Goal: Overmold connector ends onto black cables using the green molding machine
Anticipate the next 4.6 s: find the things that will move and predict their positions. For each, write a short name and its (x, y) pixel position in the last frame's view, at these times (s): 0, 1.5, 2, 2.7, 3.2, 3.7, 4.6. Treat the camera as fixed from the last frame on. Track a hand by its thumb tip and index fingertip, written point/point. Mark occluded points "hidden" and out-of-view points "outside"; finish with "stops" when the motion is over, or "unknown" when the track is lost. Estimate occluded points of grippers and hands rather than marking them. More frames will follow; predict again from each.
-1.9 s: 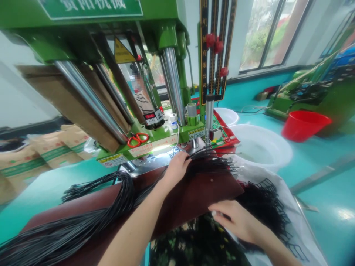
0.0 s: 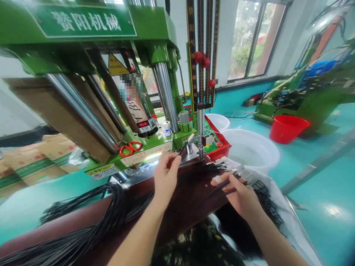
black cable bunch with metal connectors: (176, 159) hidden hidden (174, 216) (176, 229) (189, 229) (188, 237)
metal connector holder bar: hidden hidden hidden hidden (183, 167) (192, 176) (191, 175)

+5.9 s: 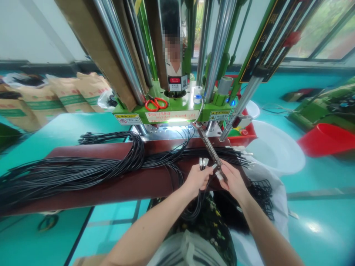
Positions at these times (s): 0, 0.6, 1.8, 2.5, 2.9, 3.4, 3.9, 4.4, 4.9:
black cable bunch with metal connectors: (199, 203) (197, 202) (197, 197) (194, 194) (193, 194) (193, 195) (195, 194) (195, 190) (195, 191)
metal connector holder bar: (211, 152) (209, 152) (208, 157) (204, 160) (203, 160) (203, 160) stops
left hand: (216, 166)/(210, 172) (206, 160)/(205, 167) (202, 157)/(202, 165) (199, 159)/(197, 165) (199, 160)/(196, 166) (197, 159)/(195, 165) (197, 162)/(195, 169) (190, 159)/(189, 170) (191, 159)/(186, 171)
right hand: (221, 164)/(215, 159) (218, 164)/(214, 159) (218, 166)/(213, 158) (215, 168)/(210, 160) (215, 169)/(209, 161) (214, 170)/(209, 162) (215, 170)/(209, 163) stops

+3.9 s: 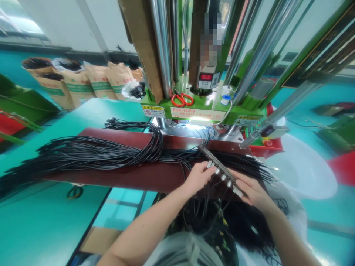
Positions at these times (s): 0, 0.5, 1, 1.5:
left hand: (217, 167)/(213, 174) (210, 162)/(207, 174) (210, 163)/(204, 174) (210, 162)/(204, 173)

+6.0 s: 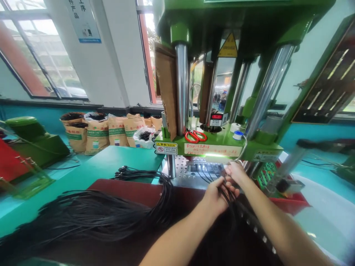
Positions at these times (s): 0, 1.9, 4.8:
black cable bunch with metal connectors: (236, 240) (234, 256) (216, 188)
metal connector holder bar: (258, 229) (264, 233) (208, 168)
metal connector holder bar: (210, 166) (218, 192) hidden
left hand: (223, 176)/(228, 178) (202, 254)/(203, 249) unknown
right hand: (226, 156)/(224, 159) outside/(287, 260) (218, 163)/(215, 160)

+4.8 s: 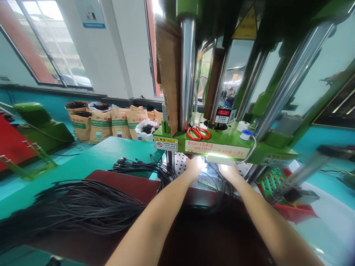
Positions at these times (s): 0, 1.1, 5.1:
black cable bunch with metal connectors: (216, 188) (215, 188) (223, 199)

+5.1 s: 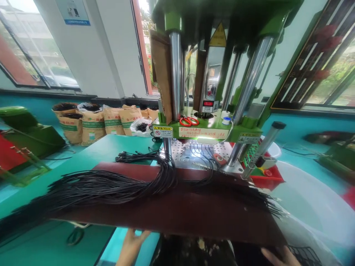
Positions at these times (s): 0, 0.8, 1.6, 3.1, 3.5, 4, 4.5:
black cable bunch with metal connectors: hidden hidden hidden (240, 189) (252, 178) (249, 201) (258, 213)
left hand: (151, 225)/(144, 217) (146, 227)/(142, 220) (148, 226)/(143, 217) (235, 191)/(233, 185) (241, 185)/(233, 183) (240, 211)/(236, 208) (240, 210)/(232, 212)

